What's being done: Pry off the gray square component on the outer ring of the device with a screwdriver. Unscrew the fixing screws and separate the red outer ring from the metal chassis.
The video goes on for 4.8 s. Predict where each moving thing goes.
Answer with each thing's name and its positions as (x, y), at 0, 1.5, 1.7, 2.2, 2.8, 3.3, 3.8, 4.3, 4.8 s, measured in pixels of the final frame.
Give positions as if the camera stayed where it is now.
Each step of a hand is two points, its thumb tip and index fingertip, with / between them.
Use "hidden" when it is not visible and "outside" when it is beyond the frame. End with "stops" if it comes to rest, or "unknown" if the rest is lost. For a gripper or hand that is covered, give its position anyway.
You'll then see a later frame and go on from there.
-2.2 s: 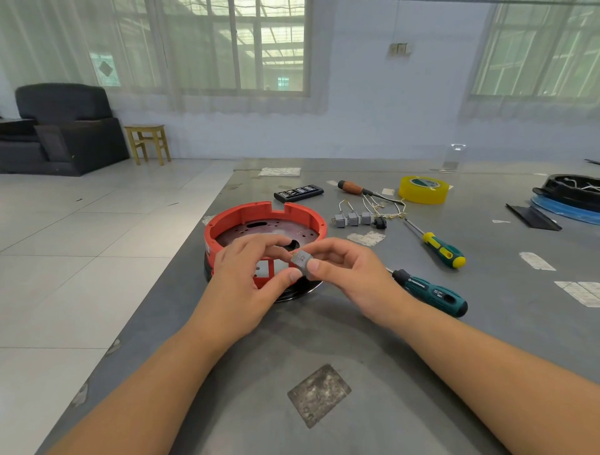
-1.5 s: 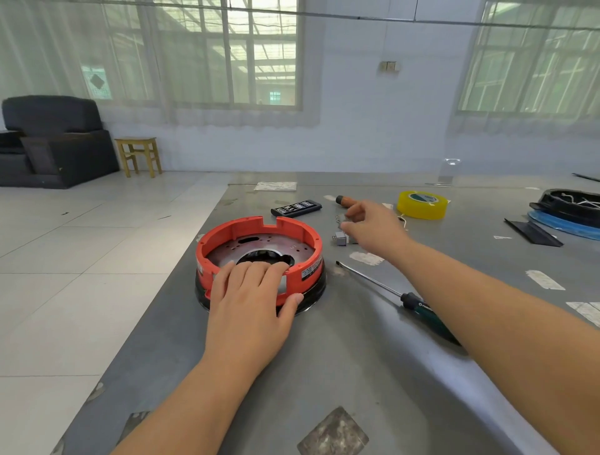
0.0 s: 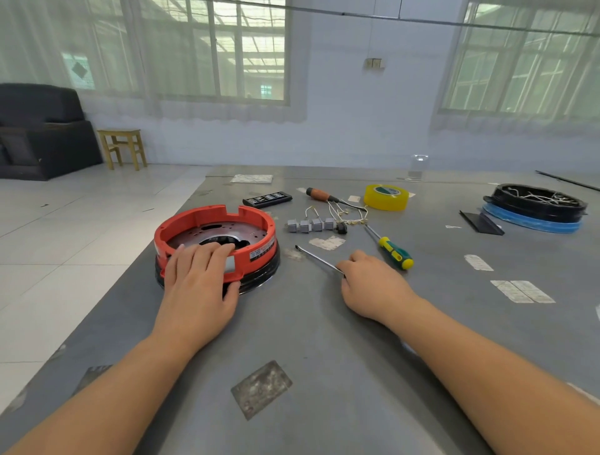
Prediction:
round metal chassis with red outer ring: (217, 248) (242, 207) (239, 207) (255, 204) (280, 195) (250, 198) (261, 200) (247, 198) (223, 194)
large green and black screwdriver: (349, 276) (389, 275) stops
yellow and green screwdriver: (392, 249) (392, 249) (392, 249) (392, 249) (392, 249) (388, 246) (385, 242) (379, 206) (303, 259)
left hand: (233, 285)/(226, 249) (216, 239)/(204, 213) (197, 239)/(197, 219) (192, 235)/(208, 226) (265, 249)/(256, 237) (254, 254)/(240, 240) (258, 257)/(243, 240) (248, 252)/(230, 243) (217, 243)/(199, 230)
right hand: (347, 276)/(343, 274) (282, 250)/(296, 242) (289, 242)/(304, 240) (291, 265)/(289, 243) (309, 253)/(308, 232) (352, 207)/(359, 232) (390, 248)/(385, 260) (387, 214)/(371, 204) (299, 269)/(296, 254)

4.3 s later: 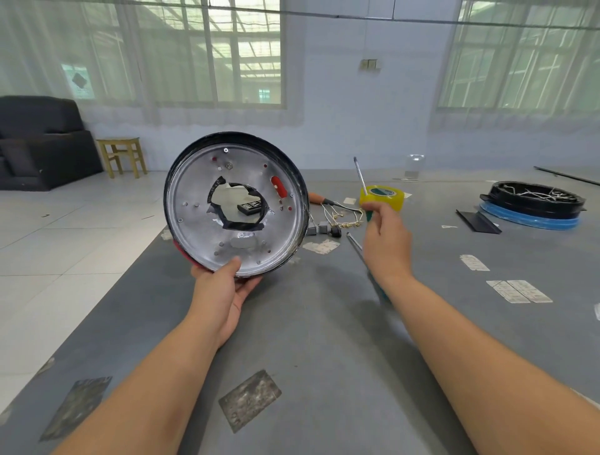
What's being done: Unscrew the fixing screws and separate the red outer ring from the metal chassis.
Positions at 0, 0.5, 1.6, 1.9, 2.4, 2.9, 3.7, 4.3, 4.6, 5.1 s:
round metal chassis with red outer ring: (236, 205) (212, 201) (205, 199) (214, 200) (215, 200) (214, 200) (234, 203) (229, 201) (224, 200) (216, 199)
yellow and green screwdriver: (369, 208) (292, 264) (276, 281) (275, 280) (274, 282) (274, 282) (264, 277) (266, 286) (272, 278) (264, 277)
left hand: (239, 259)/(220, 250) (208, 251)/(190, 238) (204, 254)/(198, 244) (208, 254)/(202, 242) (207, 255)/(200, 243) (207, 254)/(197, 243) (214, 253)/(198, 234) (210, 251)/(194, 233) (206, 250)/(190, 235) (201, 247)/(185, 239)
right hand: (378, 217)/(362, 206) (290, 275)/(285, 260) (278, 287)/(269, 271) (276, 287)/(269, 270) (273, 286)/(268, 267) (272, 286)/(267, 266) (284, 295)/(276, 274) (264, 289)/(264, 278) (283, 278)/(271, 269) (287, 256)/(281, 274)

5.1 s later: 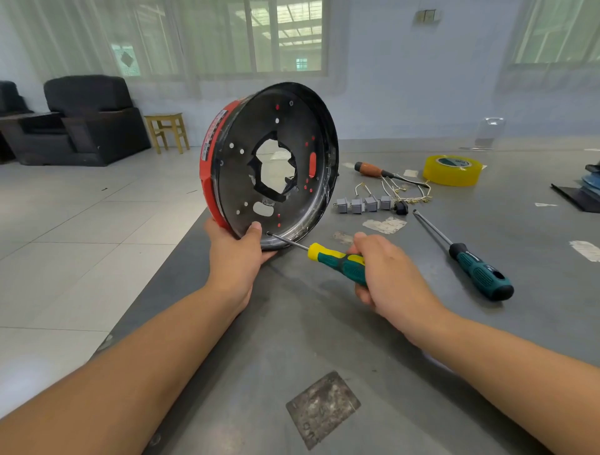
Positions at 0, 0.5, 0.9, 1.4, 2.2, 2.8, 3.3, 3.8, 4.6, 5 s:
yellow and green screwdriver: (332, 260) (335, 249) (335, 243) (335, 241) (336, 248) (333, 250) (336, 246) (340, 248) (337, 250) (344, 245)
right hand: (357, 236)/(348, 257) (370, 216)/(357, 250) (348, 231)/(361, 235) (349, 243)/(351, 222) (360, 244)/(353, 224) (344, 257)/(346, 234) (355, 243)/(351, 209) (360, 246)/(363, 215) (358, 262)/(355, 219) (370, 249)/(366, 211)

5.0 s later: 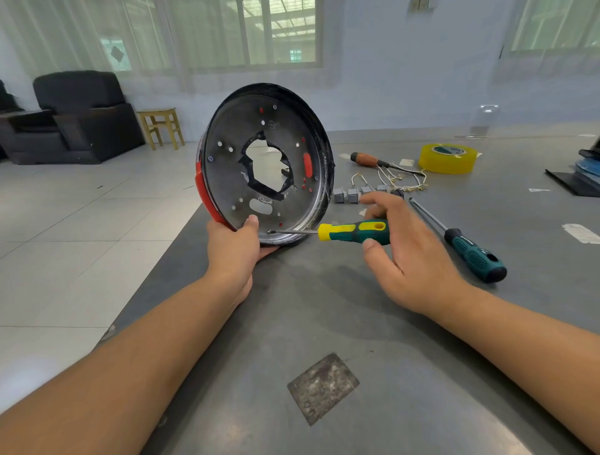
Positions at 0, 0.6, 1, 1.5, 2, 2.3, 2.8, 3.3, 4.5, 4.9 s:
round metal chassis with red outer ring: (266, 165) (268, 166) (267, 166) (265, 165) (264, 165) (264, 165) (262, 163) (257, 164) (256, 159) (254, 160)
yellow and green screwdriver: (340, 232) (341, 231) (343, 233) (340, 237) (344, 240) (349, 243) (353, 243) (366, 248) (377, 269) (377, 269)
small fixing screw: (270, 232) (272, 233) (272, 232) (270, 231) (268, 231) (271, 232) (278, 235) (281, 245) hidden hidden
right hand: (366, 234)/(361, 197) (371, 211)/(365, 211) (363, 237)/(370, 205) (358, 228)/(366, 207) (353, 245)/(357, 217) (363, 254)/(353, 233) (367, 255)/(358, 232) (380, 257)/(371, 242) (271, 260)/(290, 255) (272, 254)/(288, 254)

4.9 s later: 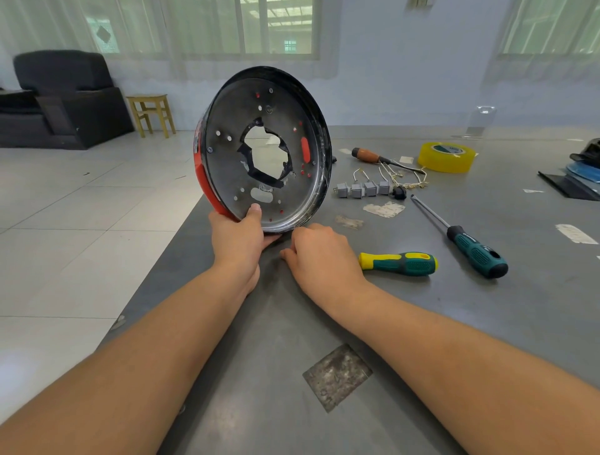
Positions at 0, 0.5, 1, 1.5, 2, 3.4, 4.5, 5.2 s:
round metal chassis with red outer ring: (263, 151) (264, 151) (290, 158) (308, 159) (306, 158) (308, 144) (262, 144) (262, 149)
yellow and green screwdriver: (384, 263) (384, 263) (384, 263) (384, 263) (384, 263) (384, 263) (384, 263) (376, 254)
small fixing screw: hidden hidden (367, 198) (427, 198) (418, 193) hidden (428, 188) (428, 188)
left hand: (256, 208)/(241, 201) (257, 208)/(243, 200) (275, 205)/(268, 190) (292, 203)/(281, 191) (290, 204)/(279, 194) (257, 171)/(269, 179) (276, 202)/(270, 198) (272, 208)/(262, 200)
right hand: (280, 247)/(296, 246) (286, 228)/(300, 237) (369, 205)/(365, 203) (430, 199)/(425, 198) (419, 196)/(419, 190) (376, 163)/(359, 167) (327, 214)/(325, 218) (356, 255)/(368, 252)

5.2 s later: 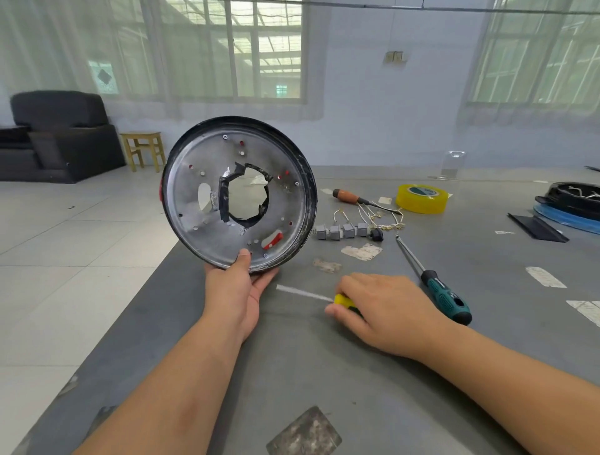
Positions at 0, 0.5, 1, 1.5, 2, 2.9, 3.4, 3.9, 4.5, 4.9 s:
round metal chassis with red outer ring: (239, 195) (239, 190) (245, 187) (249, 184) (253, 182) (288, 189) (278, 185) (272, 190) (255, 197) (257, 200)
yellow and green screwdriver: (348, 303) (315, 287) (318, 301) (319, 304) (318, 304) (313, 291) (327, 294) (329, 286) (328, 263) (323, 264)
left hand: (248, 253)/(239, 244) (245, 249)/(240, 241) (245, 248)/(241, 240) (246, 248)/(243, 239) (247, 247)/(243, 237) (254, 243)/(232, 225) (248, 243)/(226, 224) (247, 247)/(222, 226) (239, 252)/(220, 237) (241, 254)/(223, 240)
right hand: (327, 305)/(342, 300) (307, 282)/(297, 275) (310, 299)/(295, 288) (309, 300)/(293, 287) (309, 300)/(294, 287) (316, 302)/(328, 306) (316, 291)/(301, 294) (323, 287)/(318, 262) (350, 240)/(354, 257) (341, 258)/(352, 247)

